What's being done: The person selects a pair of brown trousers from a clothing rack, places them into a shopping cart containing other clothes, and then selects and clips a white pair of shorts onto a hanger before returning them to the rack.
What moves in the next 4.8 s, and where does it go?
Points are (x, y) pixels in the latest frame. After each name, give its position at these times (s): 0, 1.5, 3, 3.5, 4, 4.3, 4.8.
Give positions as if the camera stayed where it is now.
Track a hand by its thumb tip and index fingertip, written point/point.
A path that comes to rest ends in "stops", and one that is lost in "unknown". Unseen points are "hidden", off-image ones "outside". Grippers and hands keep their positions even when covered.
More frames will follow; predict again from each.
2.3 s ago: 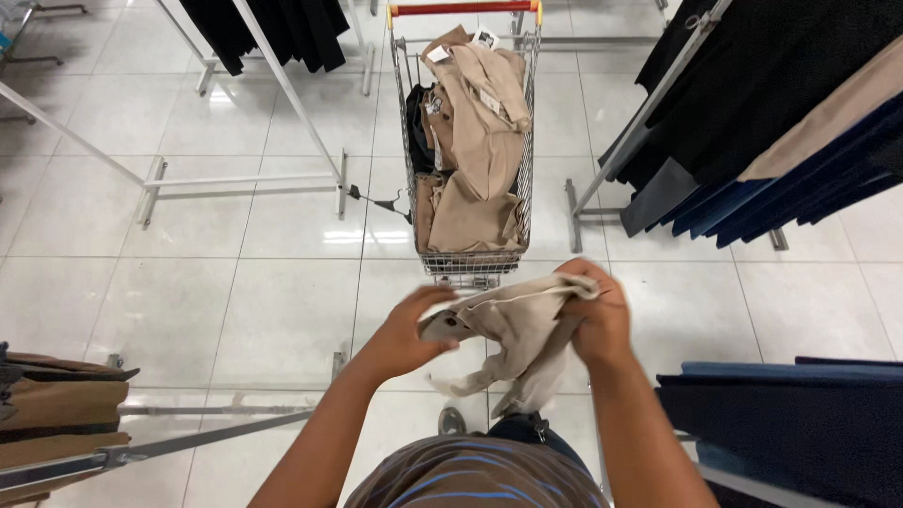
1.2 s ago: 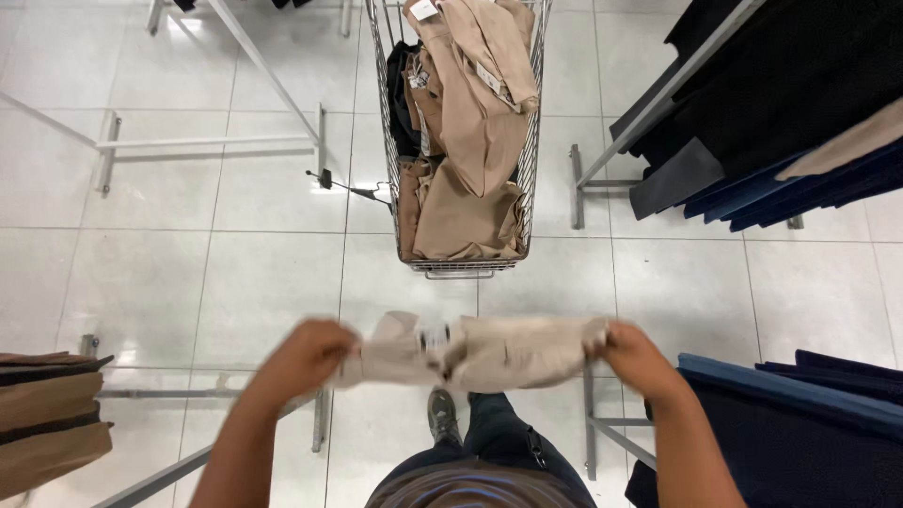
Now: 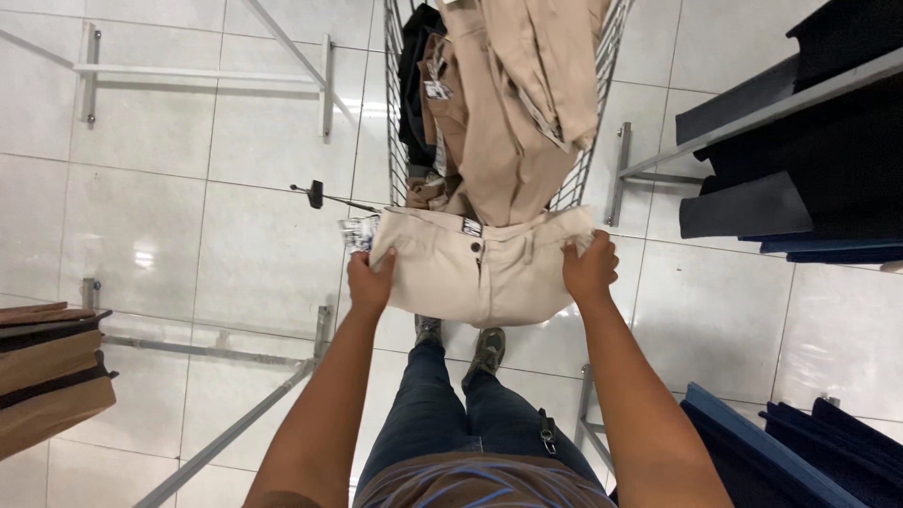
black and metal clip hanger: (356, 205) (332, 190) (522, 348) (482, 360) (466, 339) (464, 313) (520, 233)
left hand: (395, 253)/(376, 261) (333, 258)/(331, 250) (564, 450)/(611, 412) (544, 405)/(544, 393) (527, 375)/(509, 366) (510, 334)/(506, 339) (535, 258)/(523, 240)
right hand: (569, 244)/(593, 235) (351, 195)/(350, 196) (575, 415)/(535, 431) (570, 401)/(582, 362) (547, 384)/(555, 352) (537, 357)/(539, 327) (578, 275)/(582, 258)

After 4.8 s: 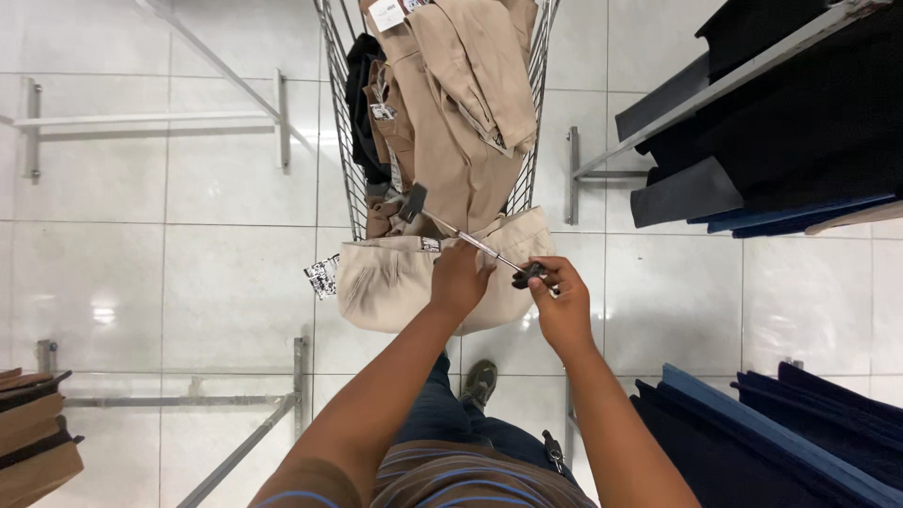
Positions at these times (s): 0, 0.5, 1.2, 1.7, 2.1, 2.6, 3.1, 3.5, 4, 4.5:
black and metal clip hanger: (474, 243) (457, 240) (487, 237) (505, 245) (502, 251) (500, 258) (504, 261) (509, 259) (509, 253) (495, 251)
left hand: (493, 265)/(480, 250) (477, 258)/(471, 242) (474, 261)/(463, 261) (483, 269)/(449, 258) (489, 274)/(466, 269) (481, 279)/(462, 265) (466, 278)/(449, 269) (454, 264)/(439, 243) (475, 272)/(461, 264) (478, 278)/(469, 266)
right hand: (530, 276)/(532, 260) (511, 261)/(512, 243) (552, 252)/(550, 232) (565, 258)/(561, 239) (561, 263)/(555, 244) (557, 270)/(552, 251) (562, 272)/(556, 255) (567, 273)/(562, 256) (567, 267)/(562, 250) (555, 257)/(550, 243)

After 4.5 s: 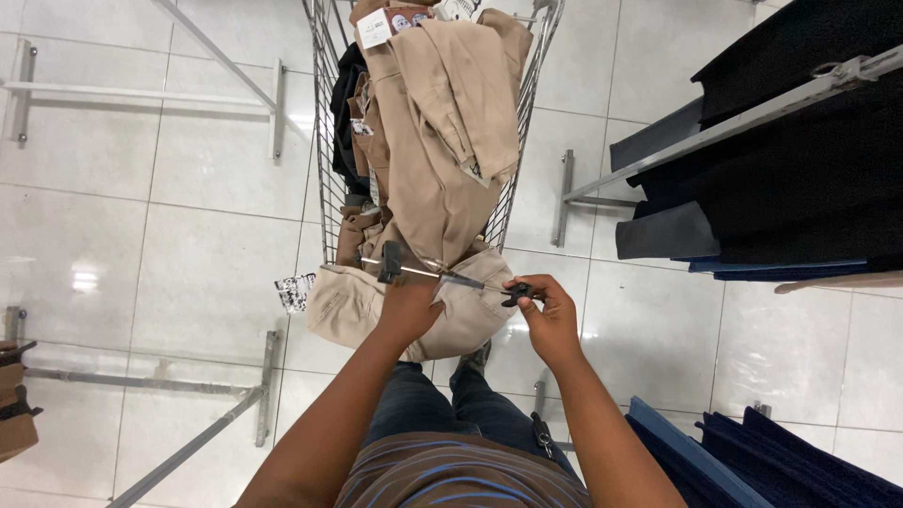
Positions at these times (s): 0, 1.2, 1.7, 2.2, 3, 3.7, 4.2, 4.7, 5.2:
black and metal clip hanger: (459, 279) (437, 286) (446, 263) (441, 272) (434, 276) (427, 277) stops
left hand: (444, 300)/(438, 286) (455, 302)/(459, 284) (475, 287)/(470, 251) (478, 281)/(478, 279) (475, 274)/(473, 277) (350, 297)/(329, 268) (335, 281)/(333, 283) (310, 272)/(316, 275) (313, 276)/(321, 278)
right hand: (517, 293)/(515, 278) (483, 270)/(483, 258) (496, 255)/(492, 243) (487, 259)/(486, 251) (482, 268)/(479, 252) (474, 287)/(472, 263) (380, 305)/(379, 274) (360, 295)/(368, 264) (381, 301)/(375, 273)

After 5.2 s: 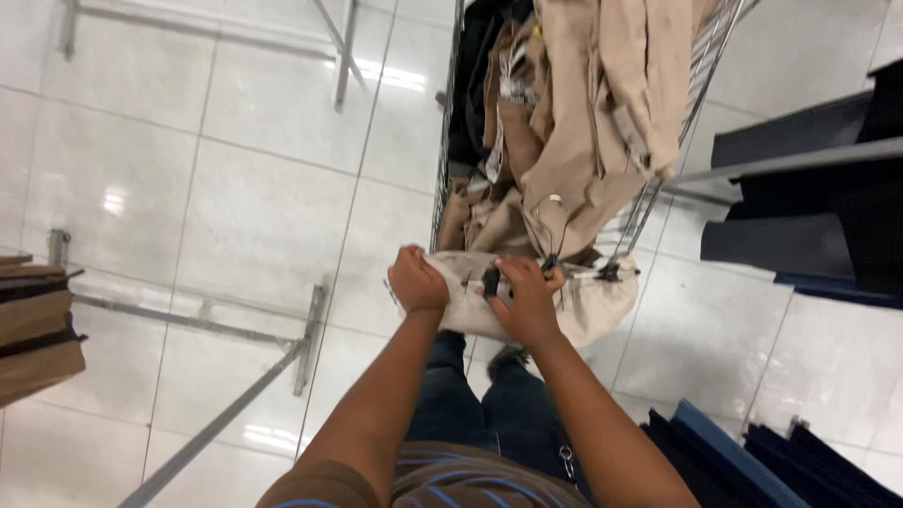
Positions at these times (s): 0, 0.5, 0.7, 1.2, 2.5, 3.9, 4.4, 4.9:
left hand: (415, 251)/(421, 254) (412, 253)/(420, 251) (413, 252)/(420, 252) (409, 253)/(415, 254) (453, 277)/(449, 261) (461, 276)/(460, 270) (466, 273)/(462, 278) (458, 271)/(451, 265)
right hand: (492, 291)/(495, 261) (478, 289)/(481, 270) (474, 288)/(479, 270) (480, 303)/(490, 270) (497, 299)/(498, 274) (482, 267)/(483, 261) (479, 260)/(481, 253) (554, 259)/(567, 249)

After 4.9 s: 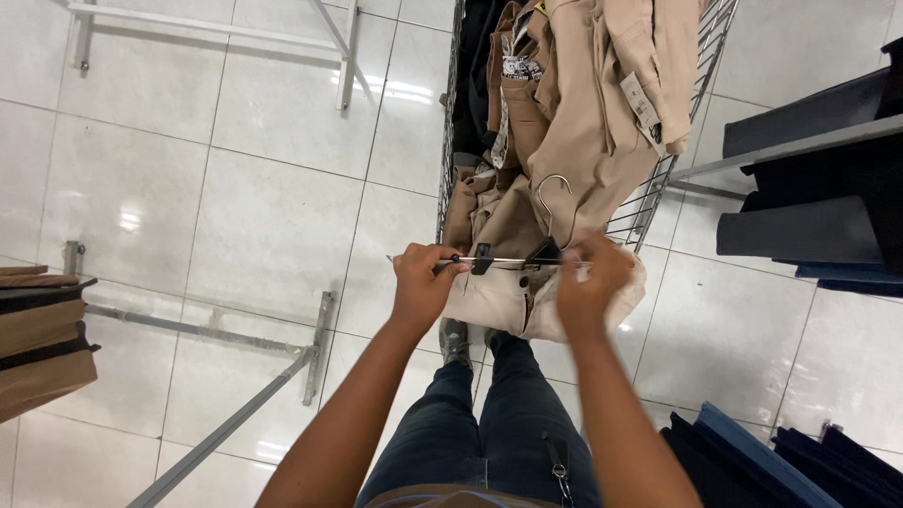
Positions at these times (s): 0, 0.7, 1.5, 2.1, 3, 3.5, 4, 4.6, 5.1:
light beige shorts: (529, 299) (535, 328) outside outside outside outside outside outside outside
black and metal clip hanger: (545, 254) (540, 287) outside outside (741, 451) outside outside (729, 480) outside
left hand: (467, 264)/(459, 258) (446, 278)/(443, 283) outside outside outside/(510, 488) (368, 452)/(359, 443) outside/(361, 504) (560, 462)/(546, 396) outside/(443, 493)
right hand: (565, 248)/(578, 236) (643, 309)/(638, 299) outside outside outside outside outside (807, 478)/(779, 370) outside

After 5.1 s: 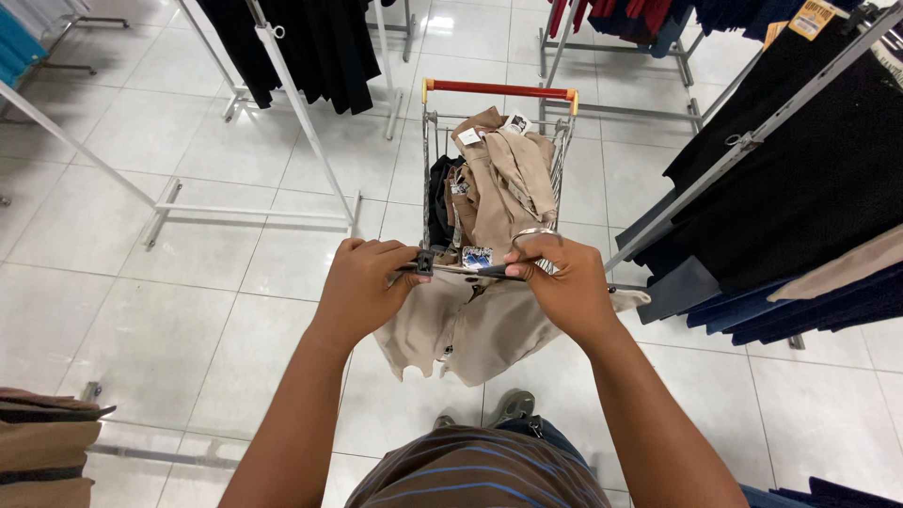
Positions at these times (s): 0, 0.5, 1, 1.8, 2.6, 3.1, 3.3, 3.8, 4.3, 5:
light beige shorts: (477, 325) (510, 373) (528, 436) (311, 433) (75, 291) (29, 275) outside outside outside outside
black and metal clip hanger: (505, 270) (504, 306) (487, 366) (270, 394) (70, 285) outside outside outside outside outside
left hand: (430, 275)/(425, 254) (498, 325)/(487, 307) (491, 376)/(478, 369) (260, 371)/(255, 348) (95, 291)/(57, 267) outside outside outside outside outside
right hand: (505, 263)/(511, 261) (494, 318)/(508, 316) (606, 370)/(612, 348) (269, 440)/(276, 378) (102, 315)/(86, 286) outside outside outside outside outside

